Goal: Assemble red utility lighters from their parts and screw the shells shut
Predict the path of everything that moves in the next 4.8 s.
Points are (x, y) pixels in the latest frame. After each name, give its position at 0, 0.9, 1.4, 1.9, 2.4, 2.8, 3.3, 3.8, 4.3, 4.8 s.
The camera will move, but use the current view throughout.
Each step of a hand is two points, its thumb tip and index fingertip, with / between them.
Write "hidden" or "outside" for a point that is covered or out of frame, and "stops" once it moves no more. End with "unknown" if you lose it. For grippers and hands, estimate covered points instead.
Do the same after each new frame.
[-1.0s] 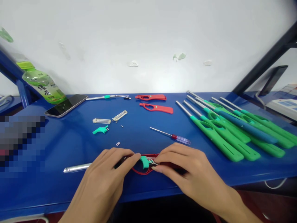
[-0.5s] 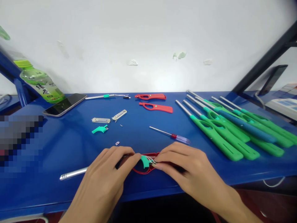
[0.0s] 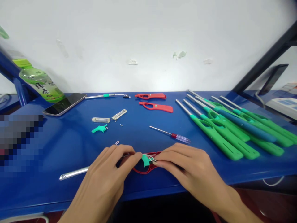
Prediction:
left hand: (119, 160)/(140, 154) (118, 161)/(141, 155) (116, 162)/(142, 157) (121, 162)/(141, 159) (130, 163)/(144, 159) (126, 162)/(144, 160) (125, 162)/(145, 160) (124, 163)/(143, 159) (124, 164)/(143, 161) (127, 163)/(145, 162)

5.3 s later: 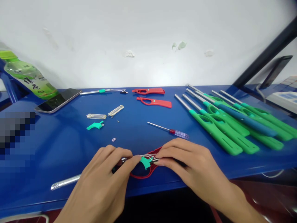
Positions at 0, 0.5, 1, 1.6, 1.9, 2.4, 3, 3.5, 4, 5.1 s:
left hand: (123, 161)/(141, 159) (127, 165)/(143, 163) (120, 167)/(142, 160) (126, 169)/(143, 163) (136, 171)/(144, 165) (134, 170)/(143, 166) (136, 171)/(147, 165) (136, 170)/(146, 166) (137, 170)/(149, 165) (137, 170)/(146, 165)
right hand: (158, 160)/(155, 161) (158, 159)/(156, 161) (158, 159)/(156, 161) (161, 161)/(156, 163) (160, 161)/(157, 166) (159, 160)/(157, 163) (159, 158)/(157, 163) (157, 159)/(159, 163) (158, 161)/(161, 166) (162, 161)/(155, 164)

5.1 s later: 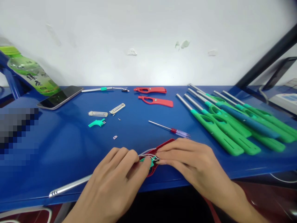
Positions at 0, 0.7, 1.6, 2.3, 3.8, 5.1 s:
left hand: (139, 167)/(147, 164) (139, 168)/(150, 162) (127, 161)/(137, 147) (115, 165)/(124, 163) (130, 157)/(141, 156) (120, 163)/(138, 158)
right hand: (163, 159)/(156, 162) (169, 161)/(154, 159) (164, 162)/(157, 158) (165, 161)/(159, 160) (164, 162)/(159, 161) (163, 157)/(152, 159)

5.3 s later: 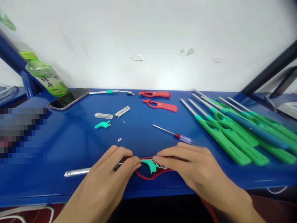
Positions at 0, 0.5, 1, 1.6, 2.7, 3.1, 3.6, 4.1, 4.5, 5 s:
clear fuel tank: (123, 111) (123, 111) (120, 112) (140, 103) (170, 138) (174, 138) (174, 139) (174, 139) (172, 142) (169, 145)
small white valve lever: (118, 118) (118, 118) (109, 117) (111, 121) (151, 137) (157, 136) (159, 136) (163, 140) (162, 141) (161, 144)
left hand: (128, 167)/(141, 165) (108, 142)/(117, 137) (103, 117)/(109, 119) (104, 123)/(110, 124) (150, 135)/(146, 144) (162, 135)/(155, 141) (169, 129)/(159, 140) (175, 135)/(161, 146) (174, 131)/(149, 138) (168, 145)/(135, 149)
right hand: (169, 159)/(154, 162) (177, 152)/(158, 147) (128, 114)/(121, 109) (142, 107)/(141, 105) (166, 141)/(165, 137) (169, 140)/(166, 138) (171, 141)/(167, 140) (170, 141)/(167, 139) (174, 144)/(163, 133) (182, 143)/(159, 135)

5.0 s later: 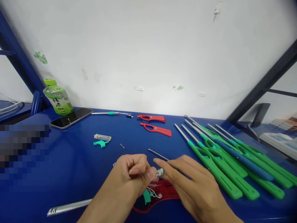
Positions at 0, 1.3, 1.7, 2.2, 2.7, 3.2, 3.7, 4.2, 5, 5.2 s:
clear fuel tank: (164, 173) (166, 168) (165, 170) (162, 175) (159, 176) (173, 168) (162, 190) (168, 176) (169, 178) (169, 178)
small white valve lever: (157, 172) (162, 167) (158, 168) (155, 173) (153, 175) (167, 166) (156, 192) (160, 176) (159, 178) (159, 178)
left hand: (163, 173)/(132, 176) (169, 155)/(153, 161) (156, 154)/(150, 159) (153, 155)/(143, 170) (155, 155)/(144, 173) (148, 154)/(148, 159) (142, 184)/(151, 182) (137, 187)/(149, 181) (142, 183)/(151, 184) (143, 184)/(150, 184)
right hand: (176, 171)/(155, 162) (172, 168)/(161, 158) (169, 170)/(160, 160) (168, 175)/(157, 164) (166, 177)/(154, 167) (169, 174)/(163, 172) (163, 181)/(154, 189) (167, 179)/(164, 177) (167, 180)/(164, 182) (167, 181)/(164, 182)

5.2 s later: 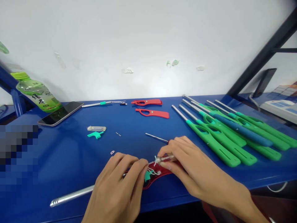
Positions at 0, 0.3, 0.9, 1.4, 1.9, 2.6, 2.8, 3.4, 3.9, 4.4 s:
clear fuel tank: (166, 159) (165, 160) (165, 163) (164, 164) (164, 164) (164, 163) (164, 166) (162, 170) (163, 163) (163, 162)
small white valve lever: (156, 160) (156, 161) (155, 164) (154, 164) (154, 165) (154, 164) (155, 166) (155, 171) (154, 165) (153, 165)
left hand: (140, 167)/(148, 166) (141, 168)/(148, 166) (140, 170)/(148, 168) (138, 171)/(148, 166) (138, 172)/(148, 165) (140, 170)/(149, 165) (140, 169)/(149, 168) (134, 173)/(150, 169) (139, 167)/(148, 166) (139, 167)/(148, 169)
right hand: (163, 161)/(161, 163) (163, 162)/(160, 163) (161, 166)/(159, 167) (161, 171)/(156, 168) (162, 171)/(157, 167) (163, 166)/(159, 164) (164, 166)/(160, 166) (164, 166)/(162, 173) (168, 164)/(159, 165) (170, 163)/(160, 168)

